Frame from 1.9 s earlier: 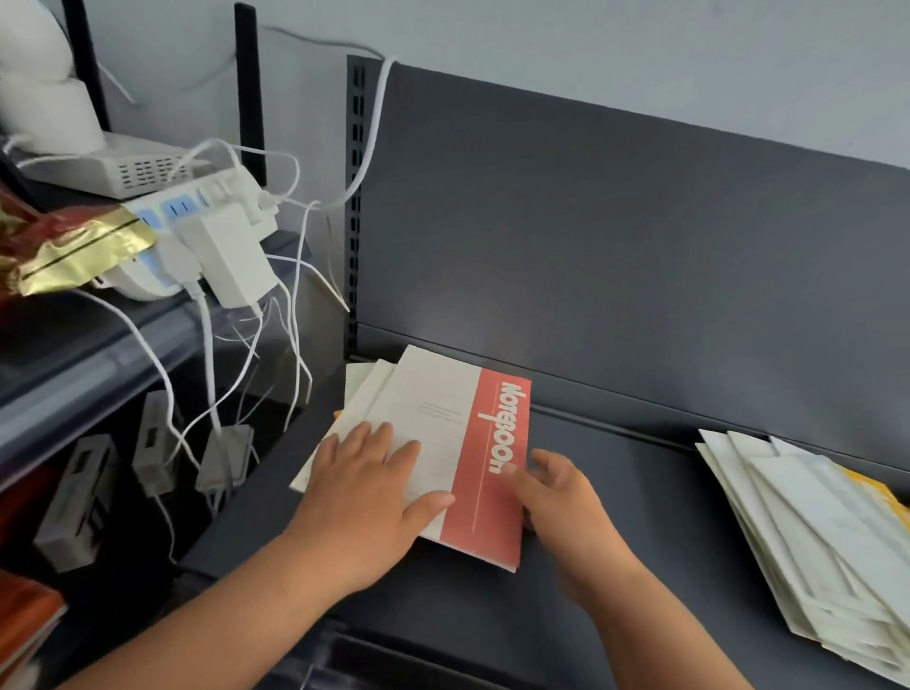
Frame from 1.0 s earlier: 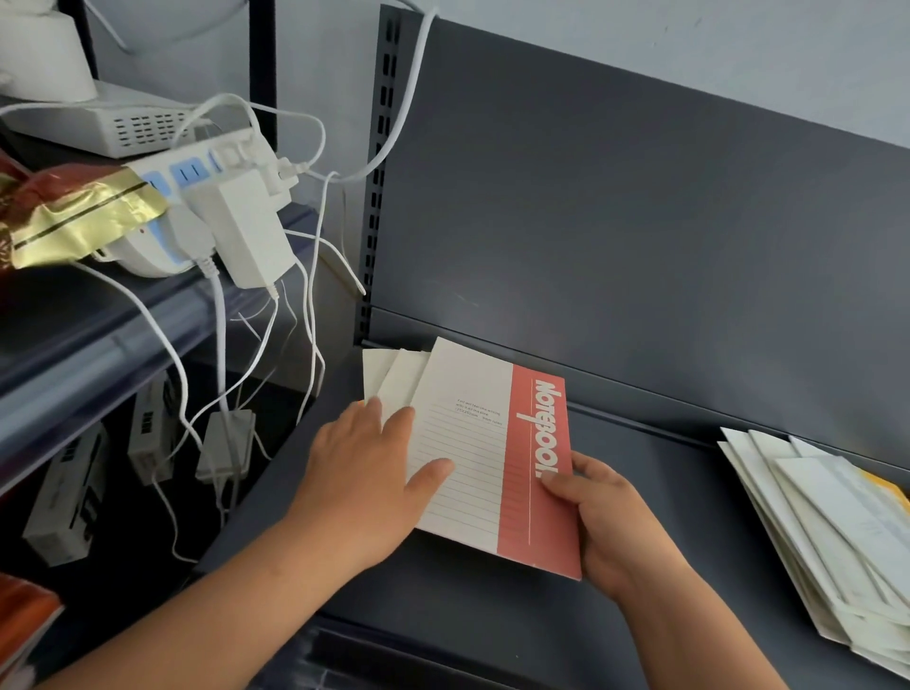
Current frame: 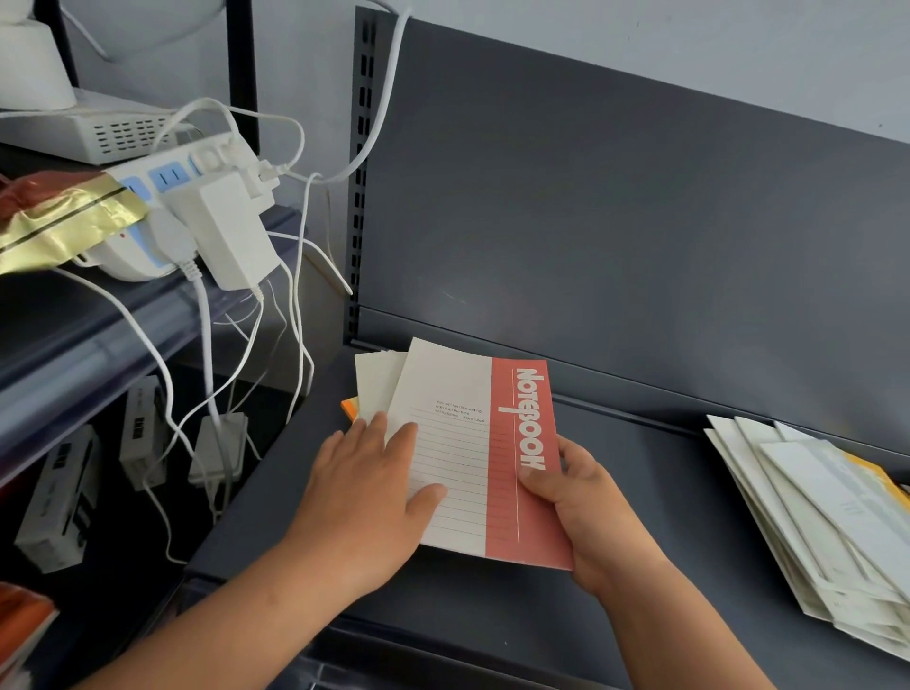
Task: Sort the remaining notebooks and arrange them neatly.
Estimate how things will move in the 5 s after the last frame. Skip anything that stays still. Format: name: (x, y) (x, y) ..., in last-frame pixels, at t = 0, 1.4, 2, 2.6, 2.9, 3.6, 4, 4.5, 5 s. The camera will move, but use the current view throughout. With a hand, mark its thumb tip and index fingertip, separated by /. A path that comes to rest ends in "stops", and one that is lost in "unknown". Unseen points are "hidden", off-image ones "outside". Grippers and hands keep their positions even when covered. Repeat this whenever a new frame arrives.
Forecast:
red and white notebook: (478, 452) (556, 481) (726, 478) outside outside outside outside outside outside
bunch of gray and white notebooks: (380, 381) hidden (575, 355) outside outside outside outside outside outside
left hand: (443, 469)/(416, 409) (497, 507)/(503, 421) (610, 514)/(594, 417) outside outside outside outside outside outside
right hand: (517, 462)/(512, 438) (590, 521)/(585, 483) (757, 551)/(763, 504) outside outside outside outside outside outside

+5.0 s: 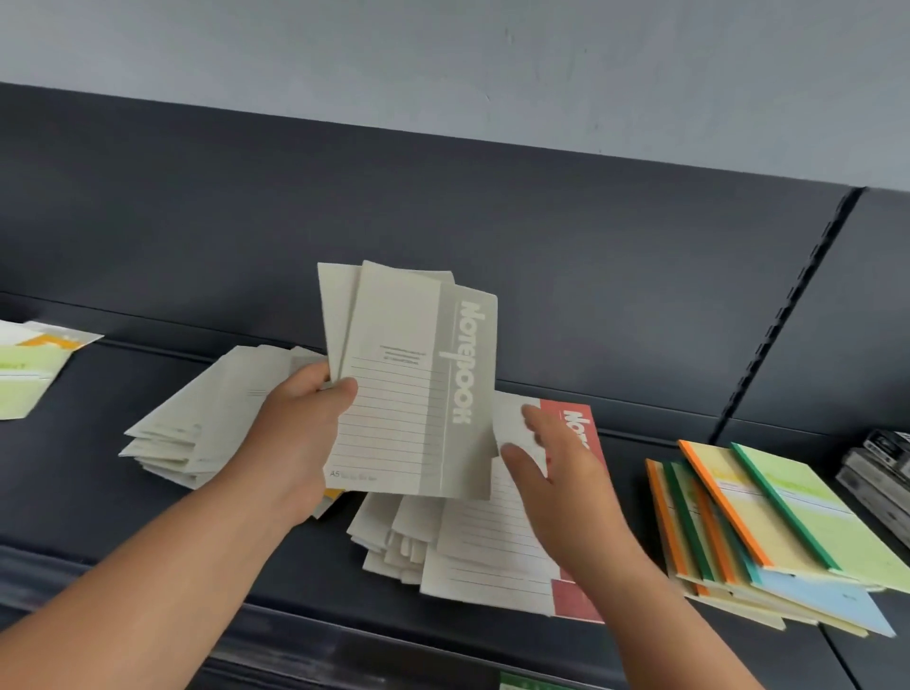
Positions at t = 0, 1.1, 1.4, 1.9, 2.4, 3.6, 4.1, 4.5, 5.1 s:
bunch of gray and white notebooks: (412, 381) (289, 422) (272, 414) (292, 396) stops
green Gambit notebook: (26, 378) (26, 378) (26, 378) (26, 378) (26, 378) (35, 397) (46, 385) (34, 387) (43, 378)
yellow and white notebook: (43, 337) (43, 337) (43, 337) (43, 337) (43, 337) outside (13, 396) (15, 414) (76, 412)
left hand: (355, 379)/(377, 364) (197, 396)/(195, 382) (183, 392)/(176, 357) (39, 448)/(13, 385) outside outside outside outside outside
right hand: (502, 440)/(518, 396) (296, 417)/(341, 384) (262, 403)/(293, 366) (137, 434)/(170, 382) outside outside/(31, 358) outside/(26, 347) outside/(16, 350) outside/(3, 360)

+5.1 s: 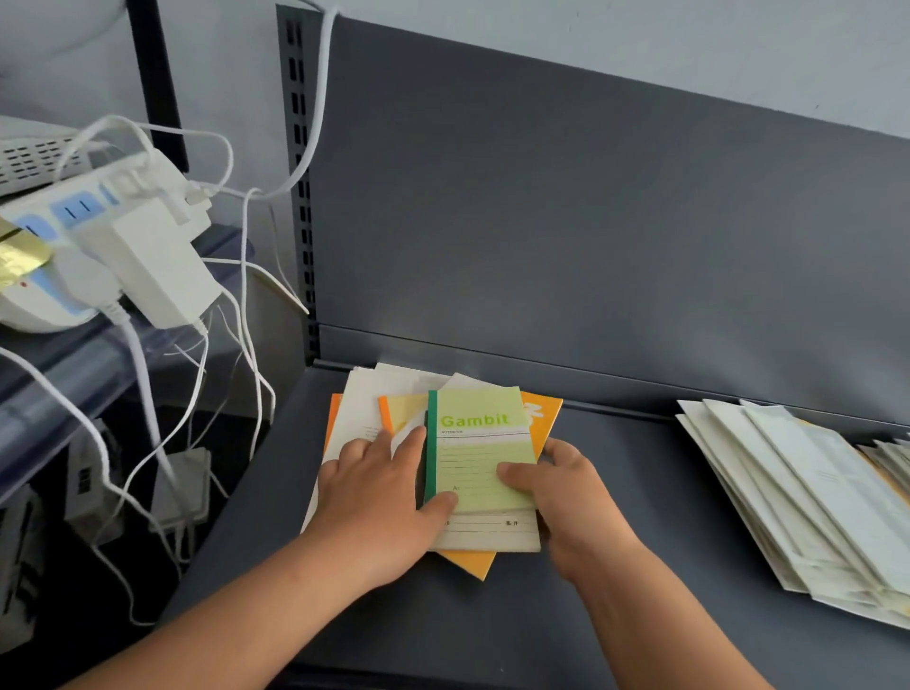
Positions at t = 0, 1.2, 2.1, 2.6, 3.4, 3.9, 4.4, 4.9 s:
green Gambit notebook: (481, 450) (519, 437) (883, 561) outside outside outside outside outside
gray Gambit notebook: (486, 529) (511, 534) outside outside outside outside outside outside
yellow and white notebook: (476, 477) (519, 453) (815, 559) outside outside outside outside outside
yellow Gambit notebook with orange spine: (404, 413) (431, 393) (761, 475) outside outside outside outside outside
left hand: (456, 475)/(427, 407) (461, 460)/(431, 389) (821, 613)/(791, 554) outside outside outside outside outside
right hand: (496, 473)/(506, 446) (532, 482)/(527, 431) outside outside outside outside outside outside

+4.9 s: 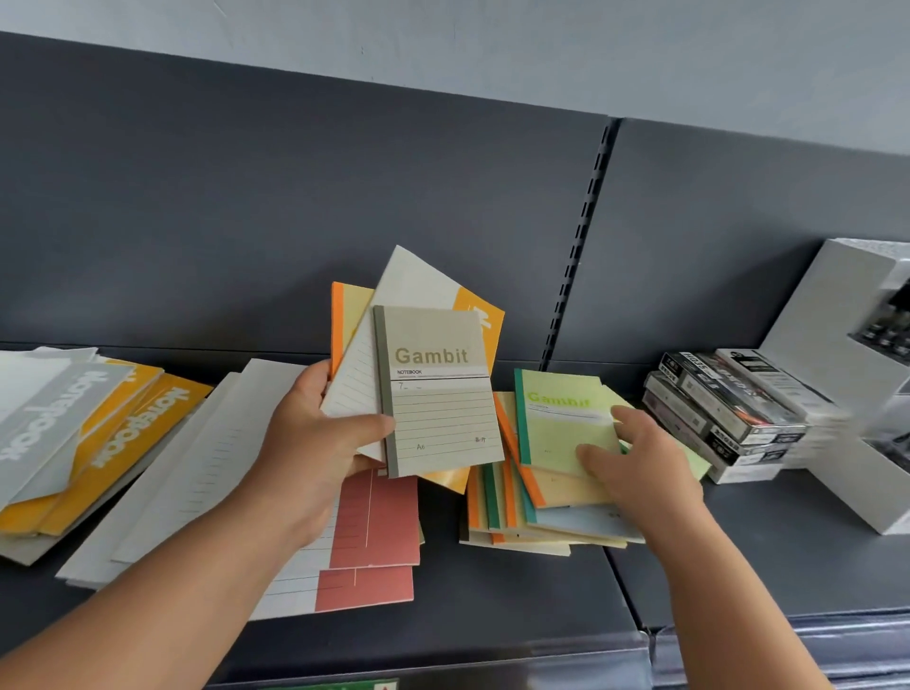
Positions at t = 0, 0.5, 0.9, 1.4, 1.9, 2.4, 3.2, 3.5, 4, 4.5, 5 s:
gray Gambit notebook: (438, 390) (444, 394) (437, 393) (459, 393) (464, 392) (463, 387) (477, 392) (561, 411) (546, 416) stops
yellow and white notebook: (412, 299) (423, 297) (414, 294) (443, 296) (451, 292) (451, 284) (411, 348) (400, 346) (422, 354) (310, 392) outside
yellow Gambit notebook with orange spine: (351, 320) (359, 322) (349, 320) (378, 318) (382, 314) (377, 307) (361, 306) (319, 301) (340, 304) (205, 366) outside
green Gambit notebook: (682, 452) (682, 452) (682, 452) (640, 454) (686, 412) (578, 427) (607, 500) (607, 500) (607, 500) (607, 500) hidden
left hand: (394, 417)/(381, 365) (401, 419)/(385, 367) (390, 418)/(378, 367) (415, 419)/(403, 365) (421, 417)/(408, 362) (419, 411)/(406, 357) (390, 395)/(391, 352) (359, 383)/(355, 343) (375, 392)/(376, 349) (200, 385)/(244, 376) outside
right hand: (581, 444)/(606, 404) (589, 447)/(606, 386) (632, 418)/(646, 391) (658, 462)/(678, 457) (758, 412)/(757, 369) (636, 426)/(643, 397) (511, 409)/(520, 400) (593, 418)/(604, 408) (557, 378)/(563, 359) (365, 402)/(389, 370) (51, 394)/(84, 360)

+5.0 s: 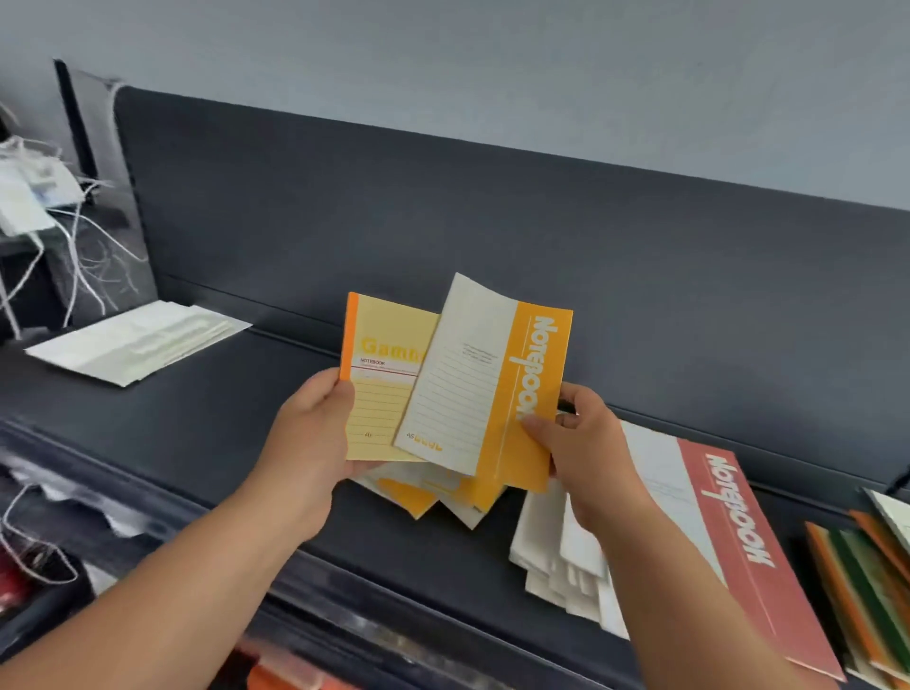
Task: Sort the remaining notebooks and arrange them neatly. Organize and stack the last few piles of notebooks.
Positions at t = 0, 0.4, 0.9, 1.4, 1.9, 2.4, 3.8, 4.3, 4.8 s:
yellow and white notebook: (488, 381) (420, 389) (402, 380) stops
yellow Gambit notebook with orange spine: (390, 378) (235, 353) (384, 377) (784, 483) outside outside hidden hidden hidden
left hand: (351, 375)/(381, 366) (210, 361)/(243, 353) (347, 374)/(376, 366) (685, 447)/(710, 459) (815, 540)/(780, 483) (783, 540)/(750, 475) outside outside (116, 344)/(127, 324)
right hand: (525, 408)/(542, 387) (444, 392)/(466, 376) (464, 394)/(455, 394) (798, 517)/(782, 485) outside outside (65, 417)/(122, 375) (127, 360)/(174, 339) (157, 339)/(201, 331)

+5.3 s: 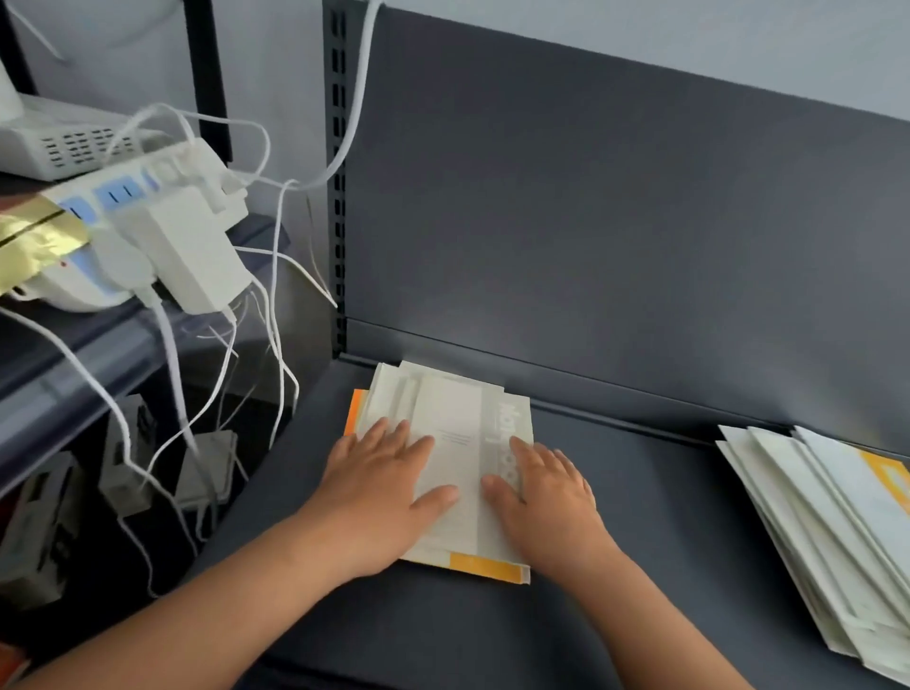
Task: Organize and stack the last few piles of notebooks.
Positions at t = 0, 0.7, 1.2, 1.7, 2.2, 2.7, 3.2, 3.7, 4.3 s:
stack of gray and yellow notebooks: (455, 469) (452, 473) (466, 490) (531, 462) (665, 458) (785, 513) (749, 513) (830, 518) (830, 518)
pile of gray and orange notebooks: (355, 410) (362, 402) (375, 428) (375, 428) (375, 428) (375, 428) (375, 428) (375, 428) (425, 459)
left hand: (451, 478)/(428, 419) (416, 456)/(385, 403) (417, 439)/(425, 383) (493, 448)/(501, 413) (747, 481)/(731, 444) (887, 526)/(892, 483) (871, 535)/(798, 438) (603, 473)/(544, 401) (414, 472)/(377, 429)
right hand: (488, 469)/(515, 431) (478, 459)/(514, 421) (501, 461)/(501, 444) (598, 456)/(591, 432) (848, 481)/(849, 448) outside outside (644, 517)/(641, 444) (454, 510)/(480, 452)

